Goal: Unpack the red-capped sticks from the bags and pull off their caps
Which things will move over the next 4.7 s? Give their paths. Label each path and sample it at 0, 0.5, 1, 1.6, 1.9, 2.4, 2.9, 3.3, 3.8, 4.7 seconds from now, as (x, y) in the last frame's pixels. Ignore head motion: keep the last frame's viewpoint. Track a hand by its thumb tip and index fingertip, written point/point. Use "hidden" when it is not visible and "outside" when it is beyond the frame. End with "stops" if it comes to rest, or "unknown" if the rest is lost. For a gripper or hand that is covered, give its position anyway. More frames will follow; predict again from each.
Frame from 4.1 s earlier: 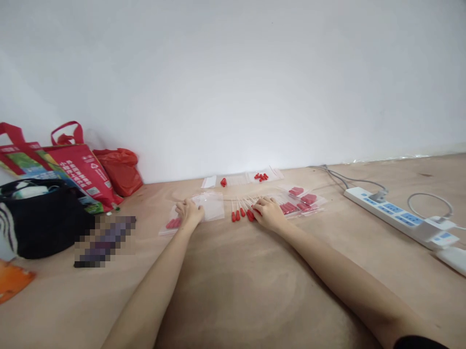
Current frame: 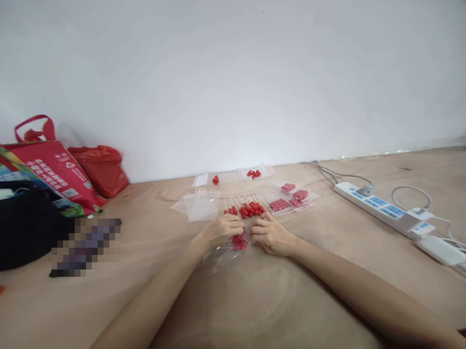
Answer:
bunch of red-capped sticks: hidden hidden hidden (242, 237) (245, 233) (252, 191) (228, 211) hidden hidden hidden
bunch of red-capped sticks: hidden hidden hidden hidden hidden hidden hidden hidden (236, 240) (251, 234)
left hand: (242, 232)/(241, 238) (231, 255)/(234, 233) (230, 247)/(233, 233) (228, 248)/(232, 234) (226, 248)/(230, 234) (226, 248)/(230, 235) (226, 250)/(229, 237) (226, 250)/(229, 236) (227, 252)/(230, 232) (223, 255)/(235, 243)
right hand: (253, 238)/(254, 243) (248, 242)/(245, 240) (238, 253)/(236, 238) (241, 247)/(236, 238) (249, 239)/(247, 233) (261, 189)/(260, 188) (234, 211)/(229, 213) (251, 224)/(247, 224) (238, 253)/(239, 239) (256, 241)/(253, 236)

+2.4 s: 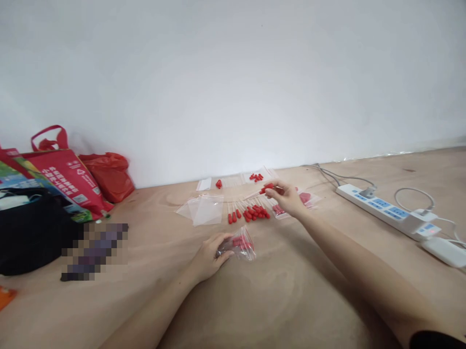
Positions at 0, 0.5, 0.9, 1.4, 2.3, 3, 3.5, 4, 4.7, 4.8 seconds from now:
clear zip bag: (237, 246) (234, 247) (234, 246) (234, 246) (235, 247) (233, 251) (216, 263) (196, 213) stops
bunch of red-capped sticks: (256, 194) (232, 214) hidden hidden hidden hidden hidden hidden hidden hidden
bunch of red-capped sticks: hidden hidden hidden (241, 243) (256, 237) (237, 212) (226, 215) hidden hidden hidden
clear zip bag: hidden hidden hidden hidden hidden hidden (290, 192) (296, 194) (293, 185) (294, 183)
left hand: (231, 252)/(235, 238) (231, 253)/(234, 240) (232, 253)/(234, 239) (232, 255)/(235, 235) (229, 258)/(240, 246) (232, 253)/(244, 241) (218, 245)/(211, 247) (190, 208)/(184, 208) (209, 226)/(209, 220) (208, 225)/(209, 219)
right hand: (265, 192)/(264, 191) (239, 215)/(233, 217) (255, 227)/(252, 227) (243, 256)/(244, 242) (261, 244)/(258, 239) (242, 208)/(237, 207) (232, 219)/(232, 215) (279, 200)/(278, 197) (296, 183)/(294, 184) (296, 177)/(295, 180)

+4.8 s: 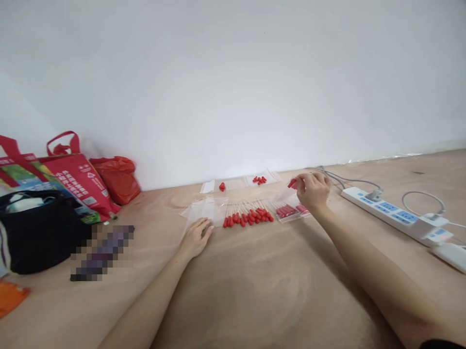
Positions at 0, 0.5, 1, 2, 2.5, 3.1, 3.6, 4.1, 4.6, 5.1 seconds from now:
clear zip bag: (298, 185) (246, 260) (255, 258) (245, 261) (243, 264) (240, 267) (236, 262) stops
left hand: (211, 227)/(212, 222) (207, 223)/(208, 216) (255, 268)/(254, 235) (246, 244)/(257, 237) (249, 245)/(256, 248) (249, 245)/(252, 253) (242, 240)/(247, 247) (247, 245)/(250, 248) (251, 252)/(248, 257) (248, 250)/(245, 256)
right hand: (300, 179)/(298, 182) (255, 225)/(258, 228) (263, 249)/(262, 231) (249, 250)/(254, 229) (248, 253)/(253, 229) (251, 255)/(250, 229) (252, 247)/(253, 241) (256, 252)/(255, 255) (252, 254)/(256, 260) (255, 256)/(256, 259)

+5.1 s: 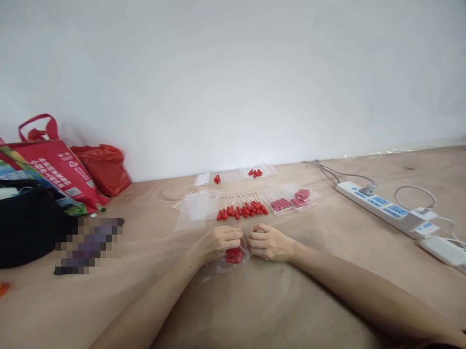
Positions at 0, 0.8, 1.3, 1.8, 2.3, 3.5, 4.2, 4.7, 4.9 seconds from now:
clear zip bag: (229, 258) (233, 248) (234, 246) (236, 246) (236, 245) (235, 244) (235, 244) (237, 251) (233, 255)
bunch of red-capped sticks: hidden hidden (240, 242) (253, 234) (260, 192) hidden hidden hidden hidden
bunch of red-capped sticks: hidden hidden hidden (240, 251) (239, 249) (239, 247) (242, 245) (257, 228) (261, 223)
left hand: (241, 243)/(238, 249) (229, 258)/(232, 234) (230, 253)/(234, 230) (230, 253)/(234, 232) (231, 253)/(235, 237) (230, 251)/(234, 234) (231, 253)/(235, 231) (230, 264)/(234, 234) (226, 243)/(225, 232)
right hand: (248, 248)/(249, 251) (244, 245)/(246, 242) (242, 254)/(244, 242) (258, 242)/(259, 232) (265, 194)/(267, 190) (247, 254)/(246, 244) (249, 252)/(254, 244) (263, 228)/(265, 221) (268, 216)/(266, 213)

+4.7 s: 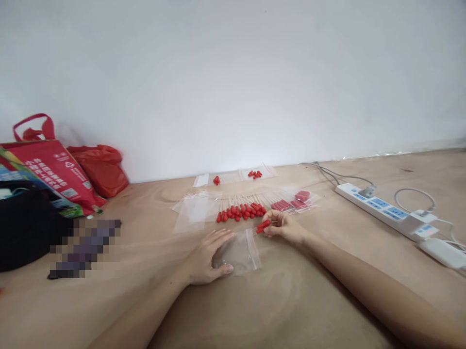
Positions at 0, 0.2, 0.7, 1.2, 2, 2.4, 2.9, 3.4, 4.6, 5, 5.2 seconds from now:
clear zip bag: (237, 254) (234, 259) (205, 226) (197, 214) (194, 209) stops
bunch of red-capped sticks: (258, 231) (262, 226) (255, 191) (221, 212) hidden hidden hidden hidden hidden hidden hidden
clear zip bag: (301, 197) (301, 197) (301, 197) (301, 197) (301, 197) (303, 196) (300, 194) (298, 194) (238, 266) (239, 272) (238, 274)
left hand: (231, 268)/(235, 236) (226, 246)/(225, 235) (199, 223)/(193, 218) (182, 220)/(182, 210) (218, 221)/(219, 211) (217, 224)/(214, 208) (216, 229)/(215, 211) (215, 229)/(215, 213) (232, 239)/(236, 233) (246, 243)/(256, 239) (246, 244)/(255, 245)
right hand: (263, 230)/(265, 223) (269, 218)/(267, 216) (265, 190)/(265, 183) (224, 212)/(215, 210) (271, 202)/(270, 200) (306, 203)/(298, 196) (307, 205)/(301, 197) (301, 200)/(300, 201) (251, 246)/(254, 229) (248, 253)/(252, 232) (247, 255)/(252, 232)

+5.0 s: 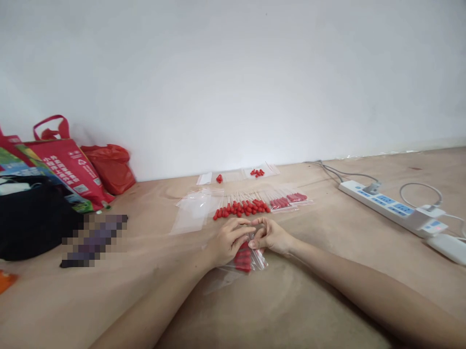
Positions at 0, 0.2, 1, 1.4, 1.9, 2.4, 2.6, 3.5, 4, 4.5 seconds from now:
clear zip bag: (239, 260) (237, 261) (233, 258) (232, 264) (232, 256) (242, 250) (242, 246) stops
bunch of red-capped sticks: hidden hidden hidden hidden hidden hidden hidden (249, 240) (255, 237) (282, 205)
left hand: (246, 236)/(257, 232) (247, 237)/(256, 238) (238, 232)/(244, 238) (246, 242)/(247, 245) (238, 236)/(241, 240) (240, 260)/(247, 237) (242, 252)/(247, 235) (240, 248)/(244, 239) stops
right hand: (249, 245)/(253, 226) (248, 247)/(254, 226) (253, 246)/(247, 244) (256, 246)/(254, 250) (257, 250)/(259, 254) (254, 249)/(249, 242) (252, 260)/(245, 238) (252, 254)/(248, 236) (254, 249)/(250, 234) (289, 205)/(290, 201)

